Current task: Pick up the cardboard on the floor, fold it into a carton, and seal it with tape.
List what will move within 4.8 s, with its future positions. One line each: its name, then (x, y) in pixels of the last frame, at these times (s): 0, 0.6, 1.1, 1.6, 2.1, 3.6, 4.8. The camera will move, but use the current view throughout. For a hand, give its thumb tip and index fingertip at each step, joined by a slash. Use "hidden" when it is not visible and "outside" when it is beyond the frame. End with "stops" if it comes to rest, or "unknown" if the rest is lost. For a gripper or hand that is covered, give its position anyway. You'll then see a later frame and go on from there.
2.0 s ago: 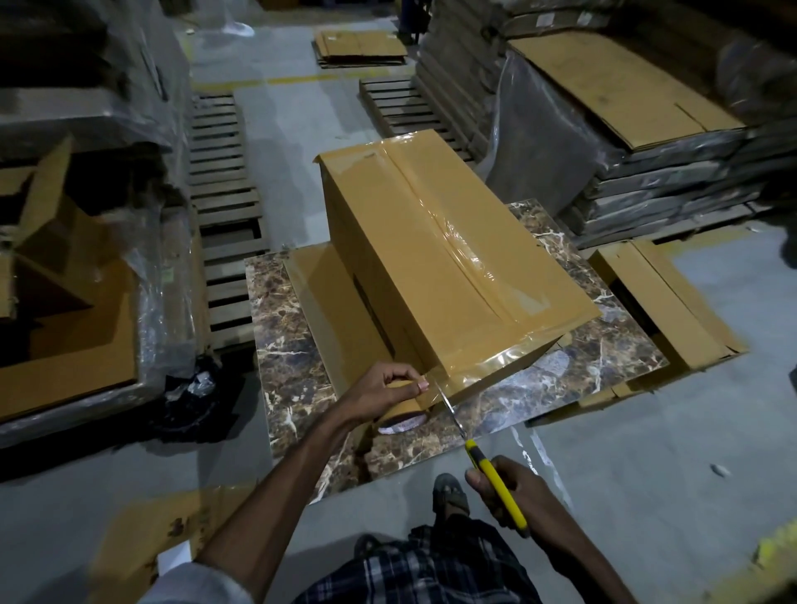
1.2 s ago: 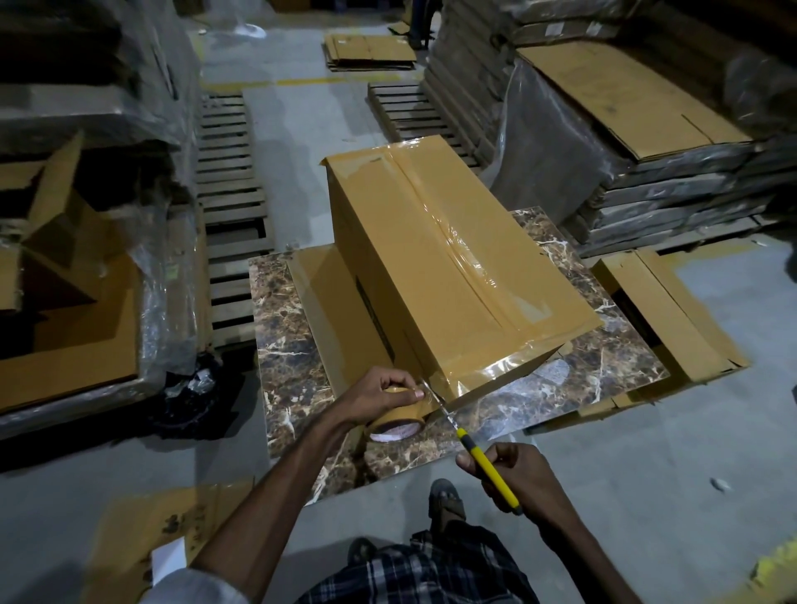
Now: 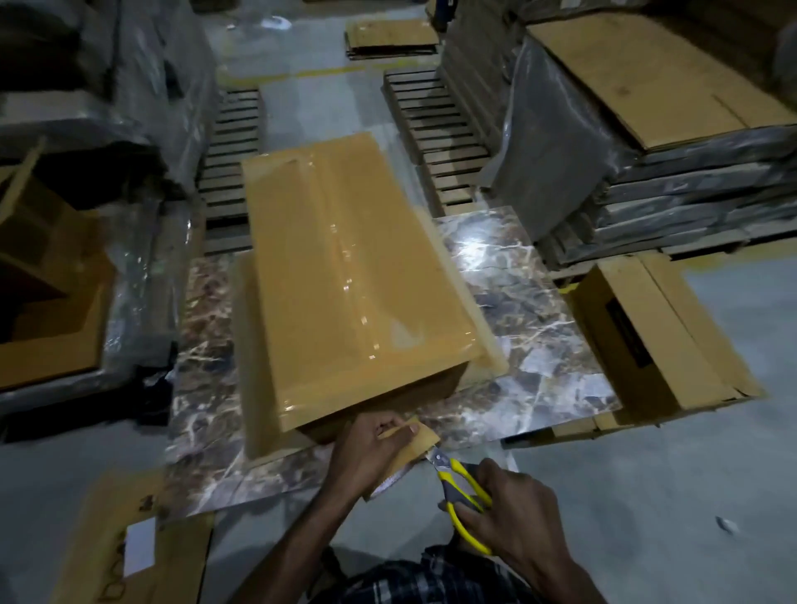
brown packing tape roll: (398, 460) (514, 434) (532, 369) stops
yellow-handled scissors: (458, 488) (614, 445) (596, 397) (592, 392) (601, 414) stops
left hand: (416, 426)/(407, 441) (584, 382)/(543, 401) (573, 352)/(554, 358) (570, 348)/(547, 347) (419, 392)/(420, 372) (284, 421)/(286, 403) (302, 410)/(296, 396)
right hand: (444, 500)/(476, 485) (623, 459)/(632, 450) (593, 407)/(608, 400) (593, 403)/(605, 403) (444, 395)/(434, 368) (476, 348)/(458, 338) (470, 347)/(464, 334)

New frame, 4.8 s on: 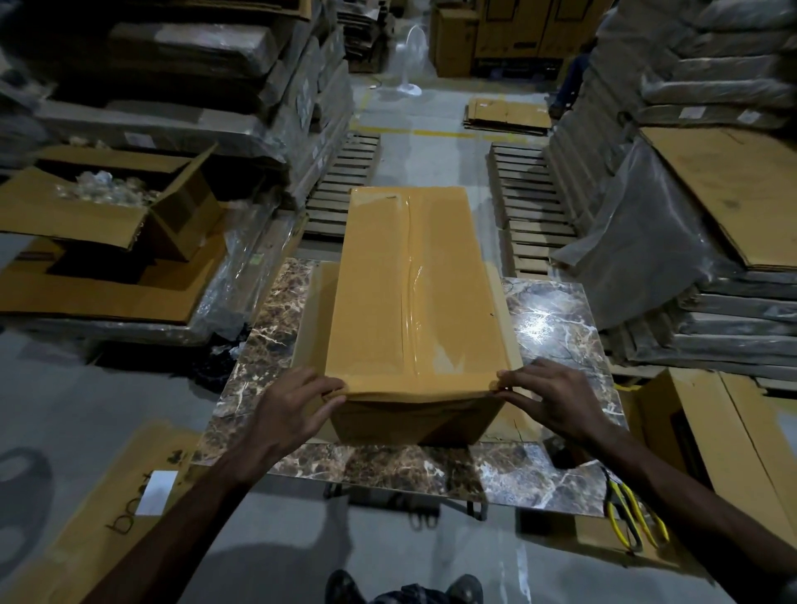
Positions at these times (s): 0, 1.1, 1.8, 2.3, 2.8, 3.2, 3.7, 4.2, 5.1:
Crompton ceiling fan carton: (412, 305) (412, 305) (412, 305) (413, 302) (416, 308) (414, 304) (408, 182) (394, 208) (382, 193)
left hand: (340, 396)/(338, 384) (367, 397)/(370, 385) (337, 398)/(337, 373) (337, 321)/(325, 312) (376, 258)/(368, 271) (387, 247)/(373, 260) (362, 214)/(331, 167) (317, 312)/(311, 309) (307, 162)/(311, 176)
right hand: (503, 391)/(501, 379) (463, 396)/(471, 387) (497, 393)/(491, 382) (473, 328)/(490, 310) (447, 262)/(465, 285) (449, 263)/(462, 273) (457, 225)/(477, 188) (442, 311)/(454, 301) (440, 175)/(438, 194)

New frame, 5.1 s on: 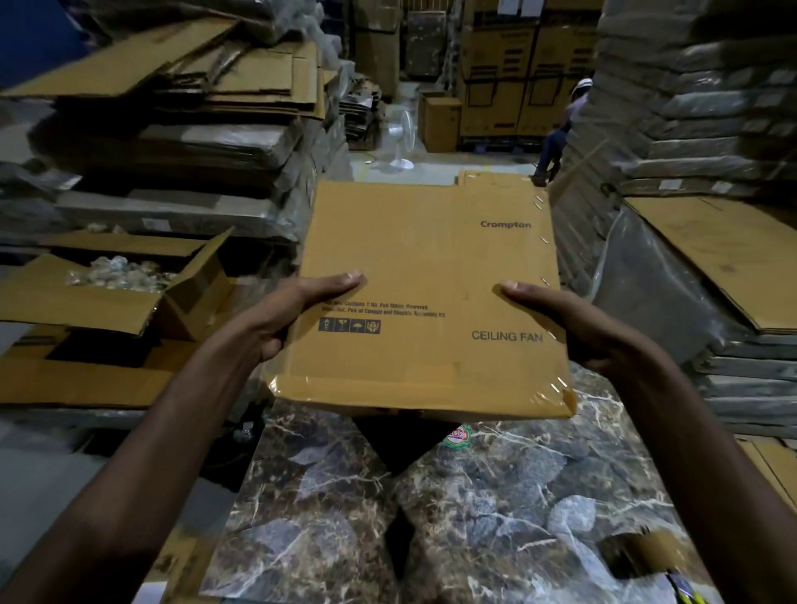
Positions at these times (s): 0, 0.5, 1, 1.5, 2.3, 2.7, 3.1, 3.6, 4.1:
Crompton ceiling fan carton: (426, 299) (426, 334) (424, 389) (418, 395) (428, 398) (418, 391) (418, 390) (426, 408) (675, 321)
left hand: (375, 293)/(365, 293) (373, 405)/(319, 325) (374, 480)/(325, 441) (257, 413)/(224, 398) (377, 406)/(367, 364) (415, 417)/(410, 388) (392, 422)/(344, 404) (380, 449)/(346, 393) (646, 412)/(552, 326)
right hand: (505, 299)/(489, 304) (488, 418)/(508, 346) (472, 508)/(488, 470) (583, 441)/(625, 422) (560, 375)/(530, 357) (430, 421)/(445, 384) (455, 419)/(482, 413) (469, 469)/(483, 430) (746, 429)/(741, 372)

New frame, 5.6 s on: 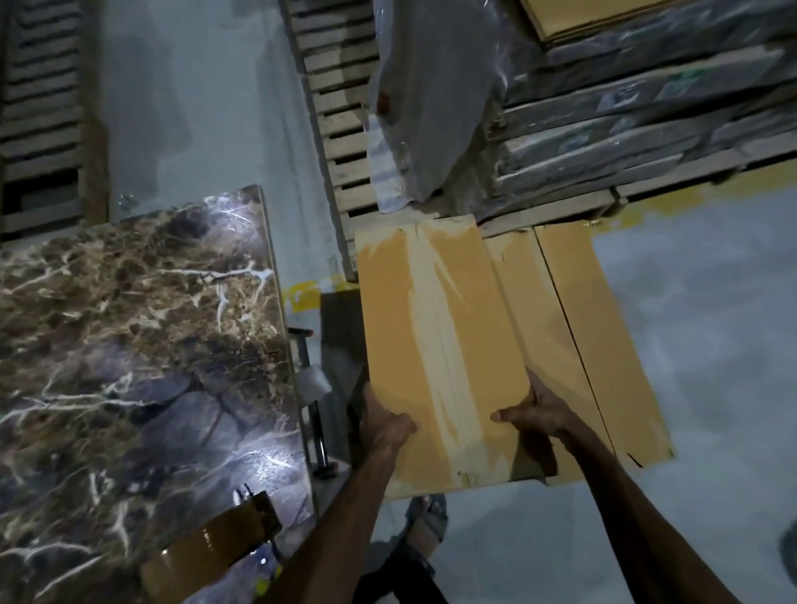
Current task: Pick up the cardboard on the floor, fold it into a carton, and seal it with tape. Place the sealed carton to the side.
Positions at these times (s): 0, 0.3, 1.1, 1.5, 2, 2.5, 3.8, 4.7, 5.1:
left hand: (415, 423)/(366, 379) (418, 431)/(376, 386) (441, 349)/(417, 292) (172, 304)/(68, 152) unknown
right hand: (490, 418)/(514, 369) (478, 420)/(527, 382) (450, 350)/(498, 300) (127, 273)/(212, 105) unknown

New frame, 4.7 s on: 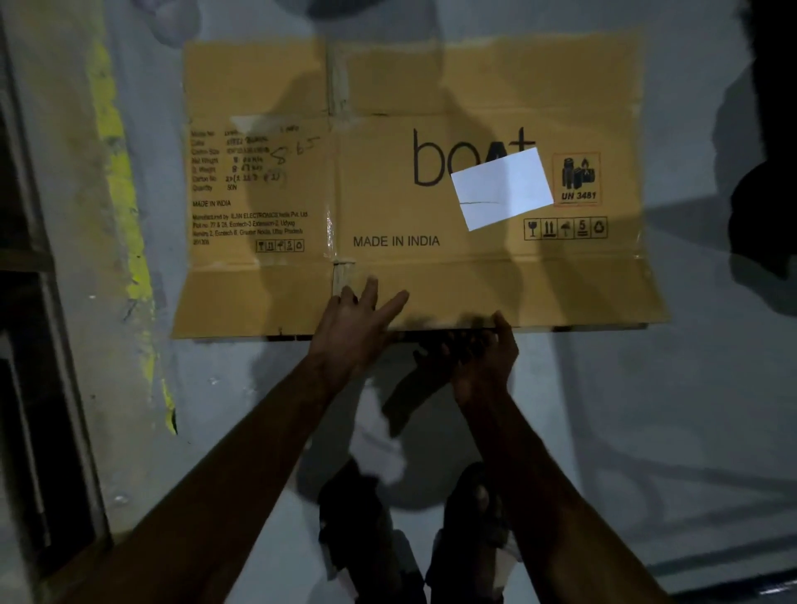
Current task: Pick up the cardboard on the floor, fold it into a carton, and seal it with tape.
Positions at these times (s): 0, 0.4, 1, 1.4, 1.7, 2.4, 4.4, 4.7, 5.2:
boAt cardboard carton with white label: (417, 187) (419, 185) (452, 125) hidden hidden hidden hidden hidden hidden
left hand: (397, 332)/(403, 286) (372, 294)/(378, 277) (361, 267)/(388, 203) unknown
right hand: (492, 313)/(465, 313) (458, 312)/(441, 311) (489, 260)/(479, 251) unknown

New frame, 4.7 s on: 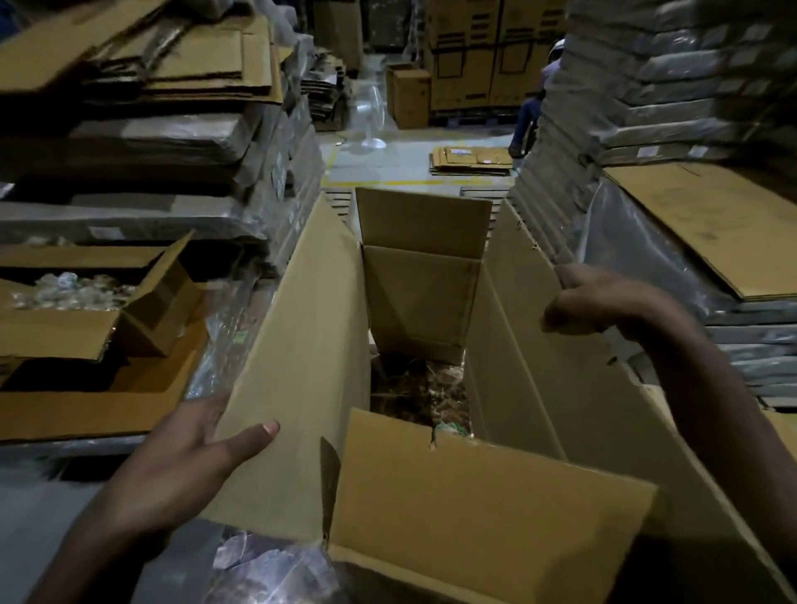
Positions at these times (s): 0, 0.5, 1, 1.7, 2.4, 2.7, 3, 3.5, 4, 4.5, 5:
boAt cardboard carton with white label: (436, 405) (432, 393) (470, 403) (439, 417) (449, 429) (450, 424) (448, 423) (457, 409) (465, 407) (461, 411) (466, 415)
left hand: (277, 419)/(283, 407) (305, 373)/(295, 363) (356, 429)/(351, 416) (319, 472)/(287, 410) (388, 463)/(357, 425) (419, 475)/(398, 428) (433, 462)/(405, 419) (371, 389)/(320, 349) (423, 382)/(405, 344) (441, 392)/(419, 363) (439, 397)/(419, 364)
right hand: (546, 320)/(546, 303) (505, 279)/(516, 276) (553, 316)/(565, 293) (517, 335)/(530, 316) (544, 464)/(552, 421) (483, 466)/(504, 423) (471, 359)/(495, 321) (445, 269)/(448, 245) (445, 318)/(438, 289) (460, 320)/(462, 294) (532, 300)/(535, 308)

